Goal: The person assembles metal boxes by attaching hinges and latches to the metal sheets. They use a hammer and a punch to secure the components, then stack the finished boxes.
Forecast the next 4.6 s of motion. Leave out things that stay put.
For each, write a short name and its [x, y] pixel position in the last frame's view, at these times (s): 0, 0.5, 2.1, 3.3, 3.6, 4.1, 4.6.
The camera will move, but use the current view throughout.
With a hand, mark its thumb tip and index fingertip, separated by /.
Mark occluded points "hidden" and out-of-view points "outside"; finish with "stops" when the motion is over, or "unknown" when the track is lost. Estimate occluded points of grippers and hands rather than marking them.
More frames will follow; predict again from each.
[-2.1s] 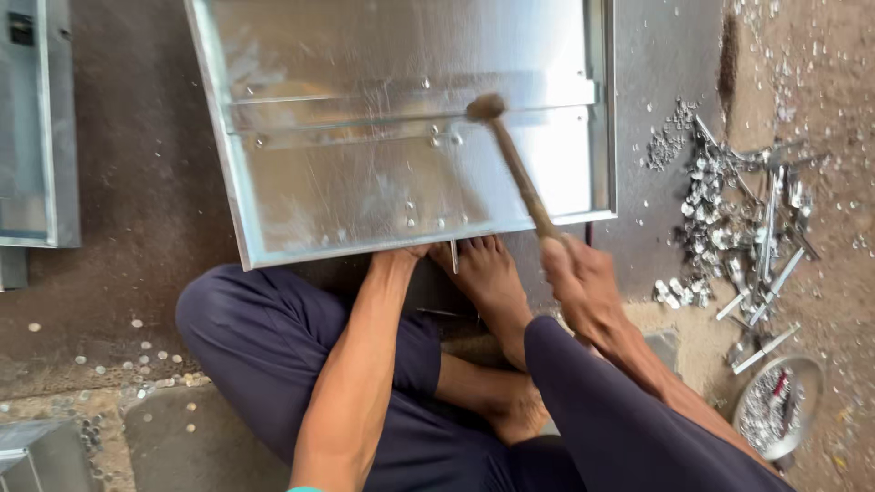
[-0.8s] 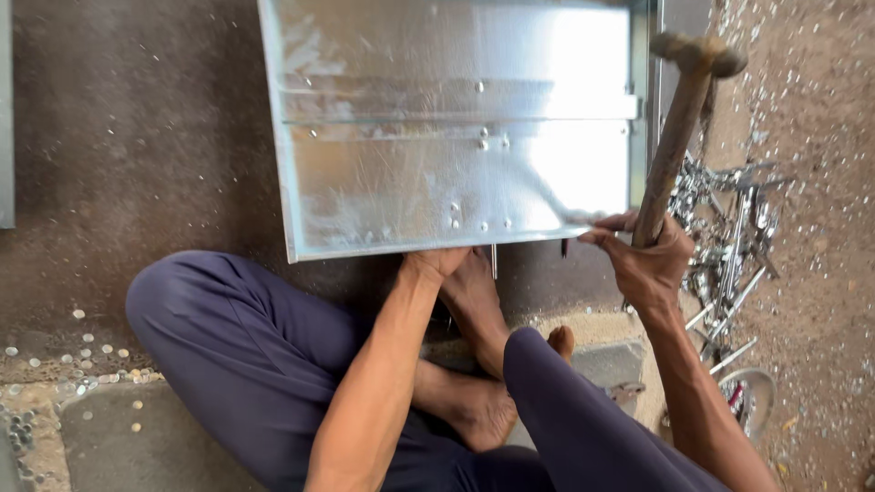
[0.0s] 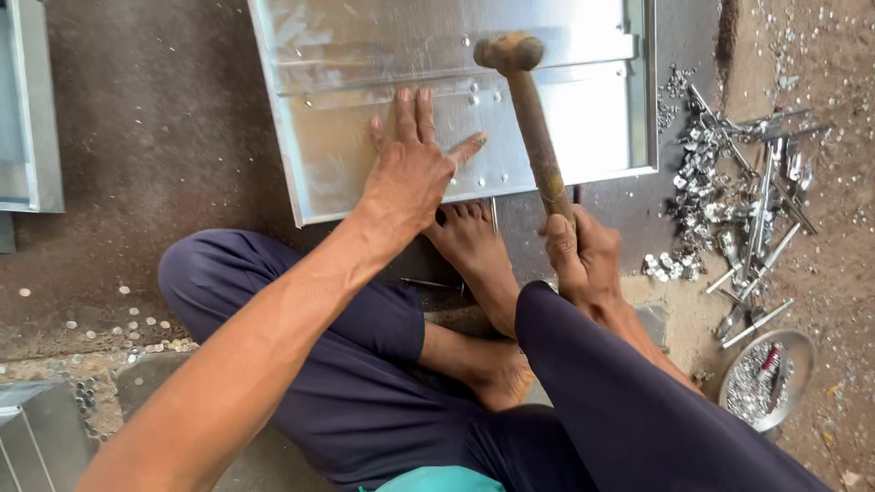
wooden-handled ball-peen hammer: [536, 134] [530, 164] hidden hidden hidden [486, 201] [486, 201]
metal box lid with fitted latch: [458, 82] [466, 75] outside outside outside hidden hidden
iron anvil block: hidden hidden [461, 411] [461, 411] [461, 411] [461, 411] [420, 30]
left hand: [423, 196]/[480, 137] [427, 192]/[485, 138] outside outside outside outside [471, 98]/[389, 40]
right hand: [551, 221]/[545, 241] [590, 239]/[573, 249] outside outside outside outside outside

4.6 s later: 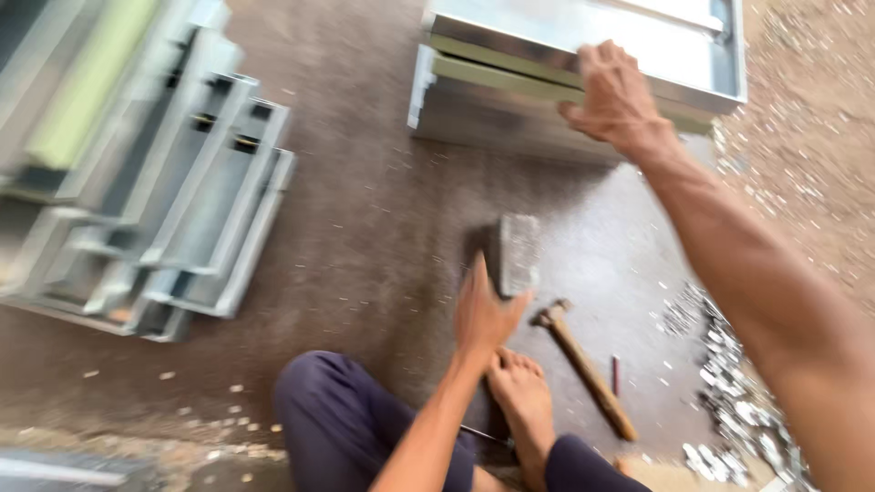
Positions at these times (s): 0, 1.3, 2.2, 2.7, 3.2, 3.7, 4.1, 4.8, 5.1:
wooden-handled ball-peen hammer: [582, 366] [582, 366] [582, 366] [582, 366] [748, 410] [776, 420] [802, 411] [739, 362] [739, 362]
plain sheet-metal box lid: [595, 30] [516, 282] [507, 257] stops
left hand: [531, 290]/[477, 251] [441, 338]/[427, 320] [722, 436]/[711, 424] [716, 436]/[713, 435] [663, 377]/[667, 365] [618, 370]/[618, 353] [625, 379]/[619, 359] [711, 424]/[698, 433] [715, 398]/[713, 390]
right hand: [569, 100]/[593, 55] [621, 353]/[615, 344] [733, 455]/[740, 442] [796, 421]/[807, 409] [688, 444]/[702, 430] [684, 472]/[692, 441] [682, 459]/[698, 429] [752, 458]/[758, 457] outside

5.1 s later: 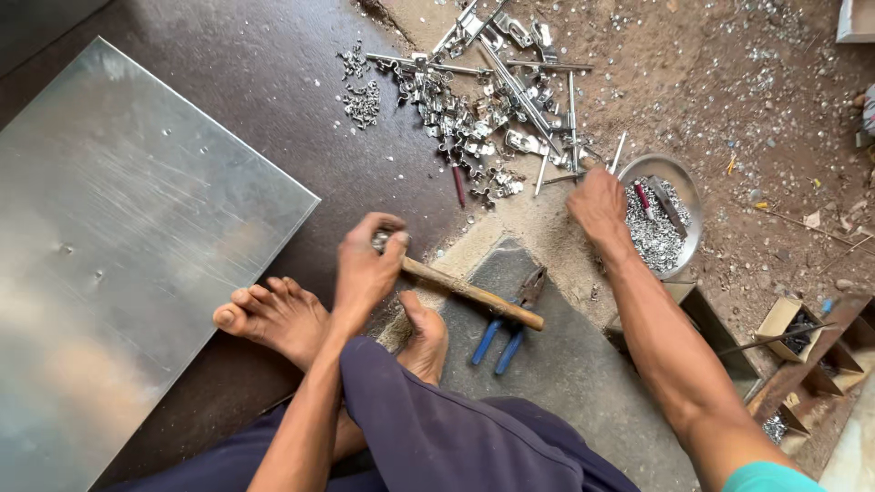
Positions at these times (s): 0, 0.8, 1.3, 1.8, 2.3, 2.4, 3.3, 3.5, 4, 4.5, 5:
steel sliding latch bolt with hasp: [614, 161] [398, 168] [169, 311] [122, 335] [177, 417] [178, 410] [53, 386] [91, 382] [116, 368] [114, 382] [124, 364]
small steel bolt guide bracket: hidden hidden [113, 355] [166, 342] [253, 398] [254, 392] [165, 345] [159, 363] [176, 361] stops
small steel bolt guide bracket: hidden [50, 392] [68, 363] [68, 363] [138, 345] [167, 359] [124, 316] [119, 333] [97, 356] [86, 319] [95, 322]
left hand: [400, 228]/[398, 217] [84, 392]/[46, 376] [107, 377]/[88, 361] [105, 365]/[94, 346] [119, 356]/[135, 339] [124, 362]/[132, 342] [87, 464]/[63, 467] [135, 401]/[102, 390] [116, 390]/[77, 382] [73, 327]/[8, 340] [86, 411]/[20, 410]
right hand: [569, 183]/[576, 179] [434, 183]/[424, 165] [214, 306]/[223, 313] [210, 305]/[225, 322] [228, 371]/[252, 380] [230, 359]/[245, 371] [160, 336]/[167, 327] [156, 331]/[149, 318] [184, 320]/[141, 325] [188, 348]/[130, 347] [493, 191]/[493, 186]

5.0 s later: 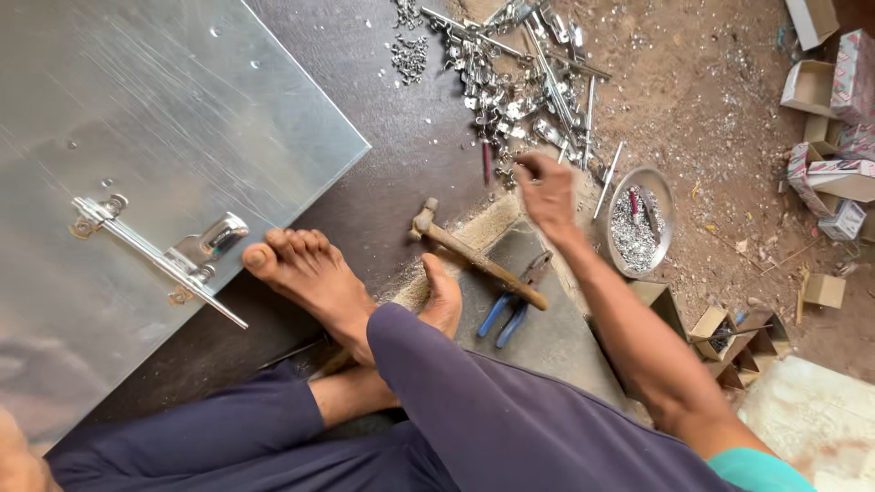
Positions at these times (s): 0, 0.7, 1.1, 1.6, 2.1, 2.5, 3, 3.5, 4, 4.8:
small steel bolt guide bracket: [98, 216] [98, 216] [87, 212] [91, 211] [85, 211] [86, 214] [88, 216] [87, 215] [75, 220] [68, 217]
maroon marker pen: [487, 160] [342, 216] [187, 277] [181, 280] [147, 306] [83, 196] [73, 201] [62, 229] [192, 223] [204, 263]
left hand: [125, 305]/[37, 293] [184, 268]/[49, 193] [172, 259]/[56, 197] [174, 256]/[57, 195] [174, 254]/[55, 195] [171, 261]/[59, 195] [176, 263]/[60, 200] [163, 256]/[38, 205] [141, 258]/[53, 257] [210, 259]/[178, 232]
right hand: [516, 165]/[515, 161] [353, 161]/[346, 146] [195, 278]/[177, 272] [189, 284]/[172, 274] [165, 301]/[147, 296] [97, 189]/[87, 186] [85, 196]/[77, 190] [99, 219]/[74, 214] [212, 220]/[206, 228] [220, 252]/[202, 242]

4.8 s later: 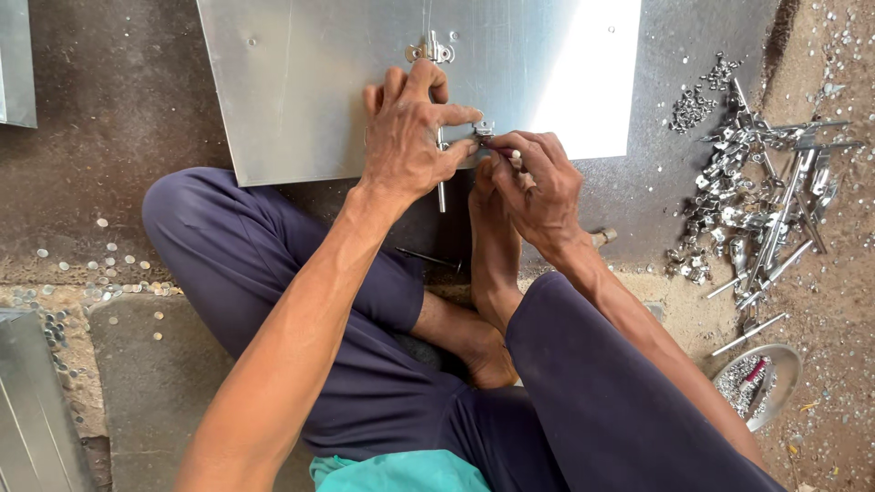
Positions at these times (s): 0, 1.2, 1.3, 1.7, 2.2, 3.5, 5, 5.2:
wooden-handled ball-peen hammer: [602, 239] [602, 239] [602, 239] [602, 239] [602, 239] [616, 260] [645, 228] [738, 230]
plain sheet-metal box lid: [421, 55] [421, 55] [421, 55] [421, 55] [497, 22] [506, 78] stops
steel sliding latch bolt with hasp: [439, 134] [447, 129] [441, 190] [439, 200] [467, 213] stops
small steel bolt guide bracket: [429, 52] [381, 133] [387, 180] [401, 199] [417, 218] stops
small steel latch staple: [483, 133] [519, 130] [526, 135] [620, 155] [625, 160] stops
maroon marker pen: [509, 156] [543, 147] [557, 162] hidden hidden [706, 69] stops
flat-headed steel punch: [429, 257] [429, 257] [429, 257] [429, 257] [429, 257] [483, 129] [497, 119] [504, 121]
left hand: [473, 153]/[479, 118] [459, 166]/[494, 123] [434, 226]/[476, 196] [454, 231]/[453, 192] [400, 115]/[409, 116] [500, 140]/[498, 120] [519, 133]/[512, 118] [519, 134]/[517, 116]
right hand: [497, 155]/[498, 138] [535, 155]/[543, 131] [543, 148]/[550, 136] [630, 150]/[643, 140] [695, 106]/[686, 133] [613, 333]/[621, 294] [631, 296]/[621, 263] [685, 308]/[660, 299]

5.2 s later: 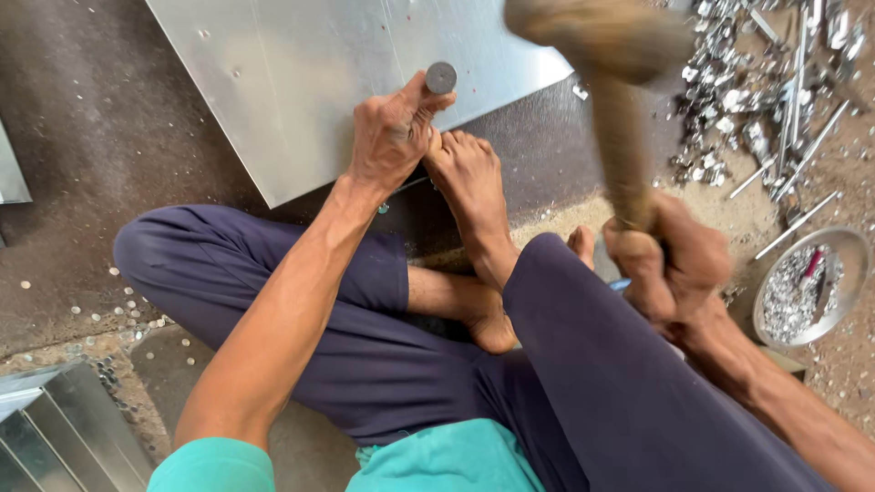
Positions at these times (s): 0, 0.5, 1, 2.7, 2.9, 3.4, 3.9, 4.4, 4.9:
wooden-handled ball-peen hammer: [619, 137] [548, 150] [614, 119] [648, 42] [681, 4] [610, 29] [457, 110] [468, 99] [465, 107]
plain sheet-metal box lid: [369, 55] [369, 55] [369, 55] [369, 55] [376, 20] [345, 30] stops
flat-headed steel punch: [439, 87] [436, 74] [480, 46] [265, 54] [183, 91] [265, 56] [314, 11] [345, 17] [321, 6]
left hand: [445, 97]/[438, 79] [446, 73]/[438, 65] [481, 63]/[481, 27] [263, 56]/[272, 40] [182, 93]/[177, 82] [294, 71]/[306, 71] [335, 18]/[336, 14] [361, 23]/[362, 16] [339, 11]/outside
right hand: [634, 235]/[615, 231] [586, 218]/[579, 195] [640, 205]/[620, 189] [619, 100]/[627, 115] [608, 39]/[650, 31] [585, 119]/[604, 126] [494, 180]/[500, 135] [499, 172]/[503, 143] [491, 169]/[496, 149]

